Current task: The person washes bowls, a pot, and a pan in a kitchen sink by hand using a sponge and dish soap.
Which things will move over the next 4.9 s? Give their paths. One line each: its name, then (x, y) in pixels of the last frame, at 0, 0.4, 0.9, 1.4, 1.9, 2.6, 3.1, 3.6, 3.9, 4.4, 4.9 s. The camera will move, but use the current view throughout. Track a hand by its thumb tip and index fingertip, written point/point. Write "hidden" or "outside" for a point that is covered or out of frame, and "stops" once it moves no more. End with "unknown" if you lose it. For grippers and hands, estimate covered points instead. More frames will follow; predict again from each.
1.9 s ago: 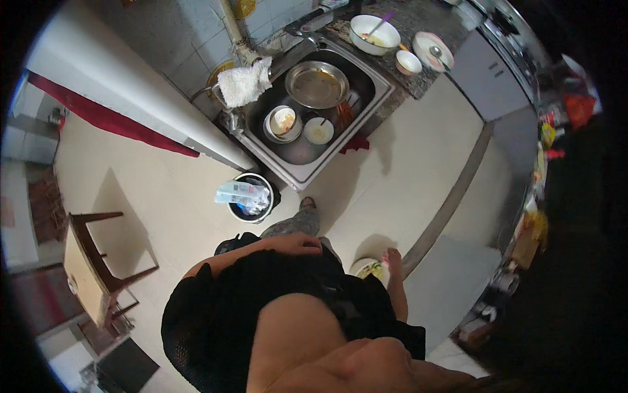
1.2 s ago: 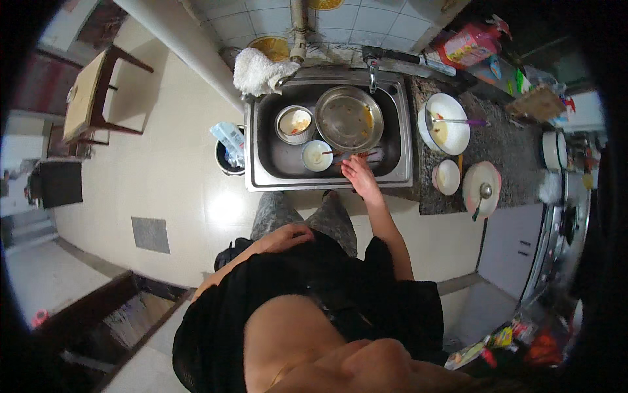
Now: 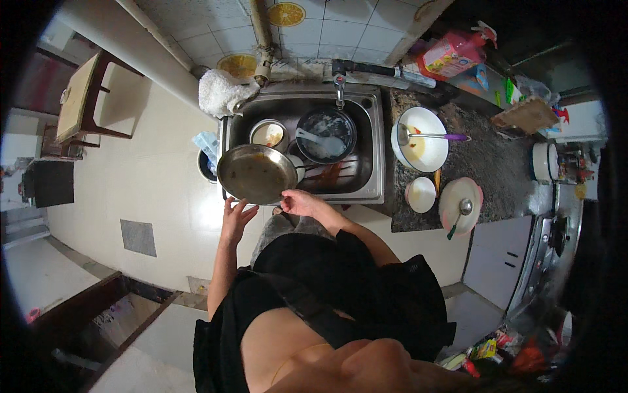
round steel pan: (257, 174) (258, 170) (243, 189) (237, 182) (244, 180) (255, 174) (265, 159) (290, 157) (292, 152) (280, 156) (257, 161)
black inner pot: (326, 136) (326, 136) (325, 136) (324, 146) (325, 140) (336, 154) (341, 151) (365, 167) (441, 171) (497, 161) (480, 148)
left hand: (243, 200)/(239, 194) (252, 207)/(247, 202) (241, 229)/(232, 221) (230, 216)/(223, 212) (235, 211)/(227, 207) (250, 202)/(239, 195) (256, 188)/(246, 177) (270, 174)/(266, 165) (271, 172)/(267, 163) (269, 185)/(264, 182) (249, 194)/(244, 189)
right hand: (283, 192)/(284, 198) (326, 164)/(321, 168) (334, 157)/(331, 155) (335, 164)/(333, 167) (335, 152)/(336, 160) (353, 163)/(362, 171) (354, 171)/(352, 175) (377, 204)/(373, 194) (441, 215)/(440, 200) (495, 188)/(489, 182) (481, 164)/(472, 164)

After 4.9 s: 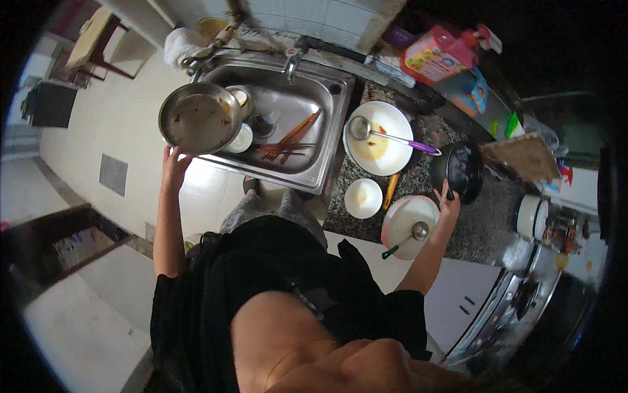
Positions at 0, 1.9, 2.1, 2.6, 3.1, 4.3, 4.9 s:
round steel pan: (199, 119) (214, 115) (214, 105) (217, 96) (212, 100) (182, 116) (189, 115)
bunch of brown chopsticks: (290, 140) (301, 148) (299, 158) (354, 179) (363, 172) (297, 162) (297, 165)
large white bowl: (378, 139) (378, 139) (378, 139) (378, 139) (381, 136) (287, 123) (271, 117)
purple-handled ladle: (388, 137) (388, 137) (388, 137) (388, 137) (392, 135) (298, 124) (269, 104)
left hand: (183, 148)/(182, 143) (197, 142)/(195, 128) (196, 127)/(196, 119) (197, 118)/(197, 112) (193, 125)/(193, 118) (164, 142)/(164, 138) (172, 143)/(170, 138)
right hand: (454, 189)/(445, 187) (305, 127)/(304, 129) (298, 139)/(294, 138) (370, 159)/(361, 162) (370, 160)/(368, 156) (293, 154)/(294, 153) (297, 151)/(296, 152)

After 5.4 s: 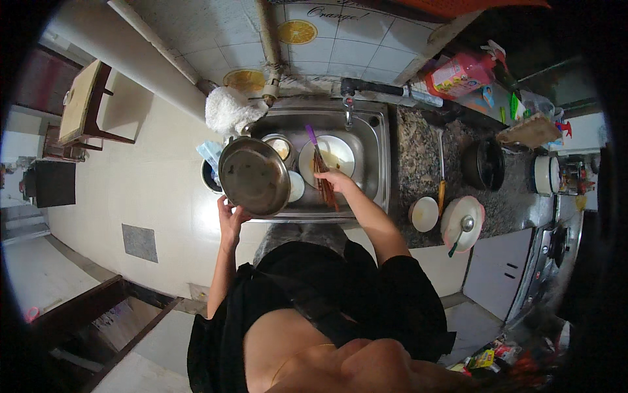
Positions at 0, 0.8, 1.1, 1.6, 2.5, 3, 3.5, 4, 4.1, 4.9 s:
round steel pan: (254, 177) (268, 168) (276, 171) (363, 172) (413, 144) stops
bunch of brown chopsticks: (323, 179) (309, 172) stops
small pink-patterned bowl: (278, 148) (278, 148) (278, 148) (278, 148) (278, 148) (272, 154) (277, 163) (253, 261) (249, 284) outside
left hand: (241, 204)/(230, 194) (248, 196)/(242, 189) (255, 197)/(253, 190) (323, 189)/(326, 185) (275, 162)/(266, 166) (269, 159)/(260, 155) (274, 170)/(270, 156) (260, 251)/(251, 237) (252, 270)/(247, 258) (227, 386)/(222, 382)
right hand: (315, 172)/(316, 174) (343, 114)/(341, 110) (344, 119)/(352, 105) (395, 190)/(392, 186) (423, 173)/(422, 172) (376, 195)/(377, 191) (342, 195)/(338, 193) (266, 237)/(260, 238) (260, 263)/(252, 265) (227, 378)/(225, 380)

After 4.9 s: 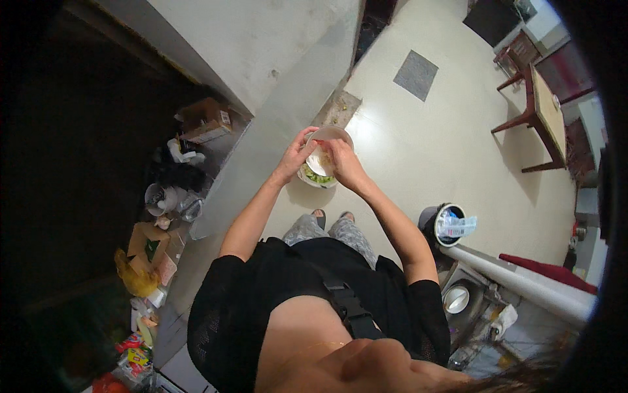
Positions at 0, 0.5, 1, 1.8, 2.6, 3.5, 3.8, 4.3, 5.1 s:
bunch of brown chopsticks: (433, 316) (433, 316) (433, 316) (433, 316) (433, 316) (433, 316) (433, 316) (433, 316) (450, 299)
large white bowl: (431, 329) (431, 329) (431, 329) (431, 329) (431, 329) (431, 329) (431, 329) (434, 329) (453, 310)
small pink-patterned bowl: (329, 150) (297, 114) (300, 92) (340, 139) (436, 314) (414, 327) (406, 324) (412, 322) (440, 307)
stack of white bowls: (456, 299) (456, 299) (456, 299) (456, 299) (456, 299) (442, 290) (430, 279) (454, 291) (466, 289)
left hand: (316, 142)/(318, 131) (285, 110)/(284, 99) (300, 99)/(291, 83) (324, 125)/(330, 129) (443, 294)/(440, 289) (444, 283)/(441, 275) (435, 267)/(432, 265) (453, 282)/(454, 279) (458, 281)/(457, 274)
right hand: (330, 155)/(327, 146) (300, 121)/(295, 112) (291, 107)/(290, 111) (338, 136)/(336, 134) (429, 319)/(431, 318) (406, 325)/(411, 329) (399, 325)/(394, 326) (403, 321)/(400, 319) (415, 300)/(421, 302)

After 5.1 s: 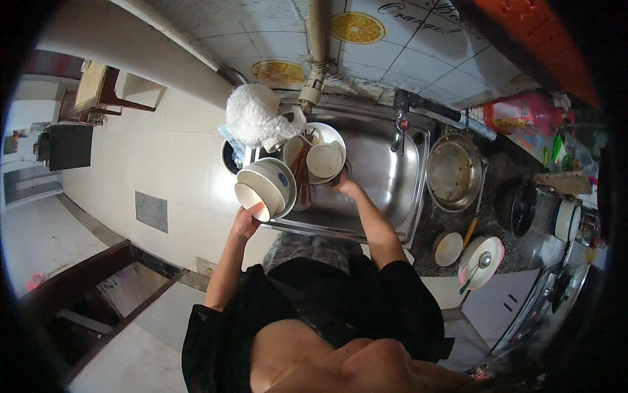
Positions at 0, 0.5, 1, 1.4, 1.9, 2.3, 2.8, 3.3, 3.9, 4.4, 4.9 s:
bunch of brown chopsticks: (300, 171) (299, 169) (300, 180) (300, 180) (300, 180) (300, 180) (300, 180) (300, 180) (300, 180) (300, 180) (311, 194)
purple-handled ladle: (296, 156) (296, 156) (296, 156) (296, 156) (296, 156) (296, 156) (296, 156) (296, 156) (296, 156) (304, 161) (309, 174)
stack of white bowls: (264, 191) (264, 199) (261, 210) (269, 199) (340, 186) (373, 193) stops
white dishcloth: (260, 117) (260, 117) (260, 117) (260, 117) (260, 117) (260, 117) (260, 117) (256, 116) (358, 220) (331, 208) (332, 219)
curved steel faucet: hidden hidden hidden hidden hidden hidden hidden (251, 119) (267, 104) stops
left hand: (261, 204)/(260, 193) (261, 211)/(258, 201) (260, 222)/(259, 213) (270, 213)/(268, 203) (337, 197)/(332, 183) (364, 196)/(354, 186) (355, 199)/(353, 191) (265, 148)/(246, 133) (250, 132)/(248, 129) (293, 177)/(289, 167) (310, 203)/(316, 207)
right hand: (330, 187)/(335, 169) (324, 177)/(341, 159) (324, 180)/(332, 165) (367, 203)/(365, 200) (399, 170)/(403, 157) (400, 184)/(400, 174) (343, 152)/(338, 139) (264, 119)/(265, 113) (364, 210)/(370, 201) (318, 183)/(332, 183) (312, 195)/(312, 203)

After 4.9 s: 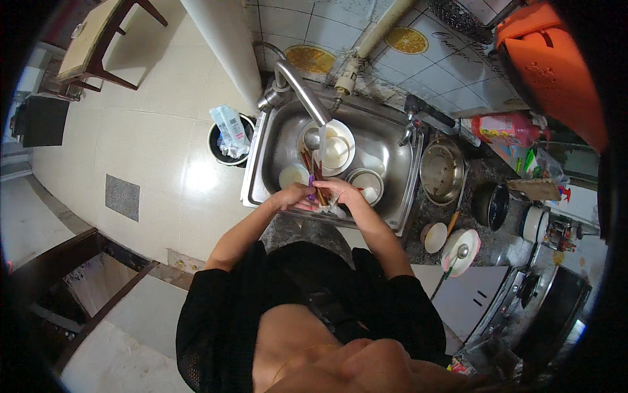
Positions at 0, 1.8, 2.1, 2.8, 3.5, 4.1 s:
bunch of brown chopsticks: (316, 181) (355, 160) stops
purple-handled ladle: (312, 162) (290, 162) (297, 155) (297, 155) (292, 147) (284, 139)
small pink-patterned bowl: (334, 152) (331, 148) (339, 148) (334, 152) (372, 188) (365, 188)
white dishcloth: (332, 206) (316, 141) (316, 141) hidden hidden hidden
left hand: (313, 189)/(318, 194) (281, 171)/(270, 155) (291, 174)/(287, 168) (315, 184)/(315, 182) (298, 177)/(286, 167) (325, 170)/(323, 169)
right hand: (315, 182)/(313, 191) (321, 145)/(318, 144) (325, 153)/(327, 142) (323, 166)/(327, 157) (372, 196)/(371, 187) (375, 175)/(368, 163)

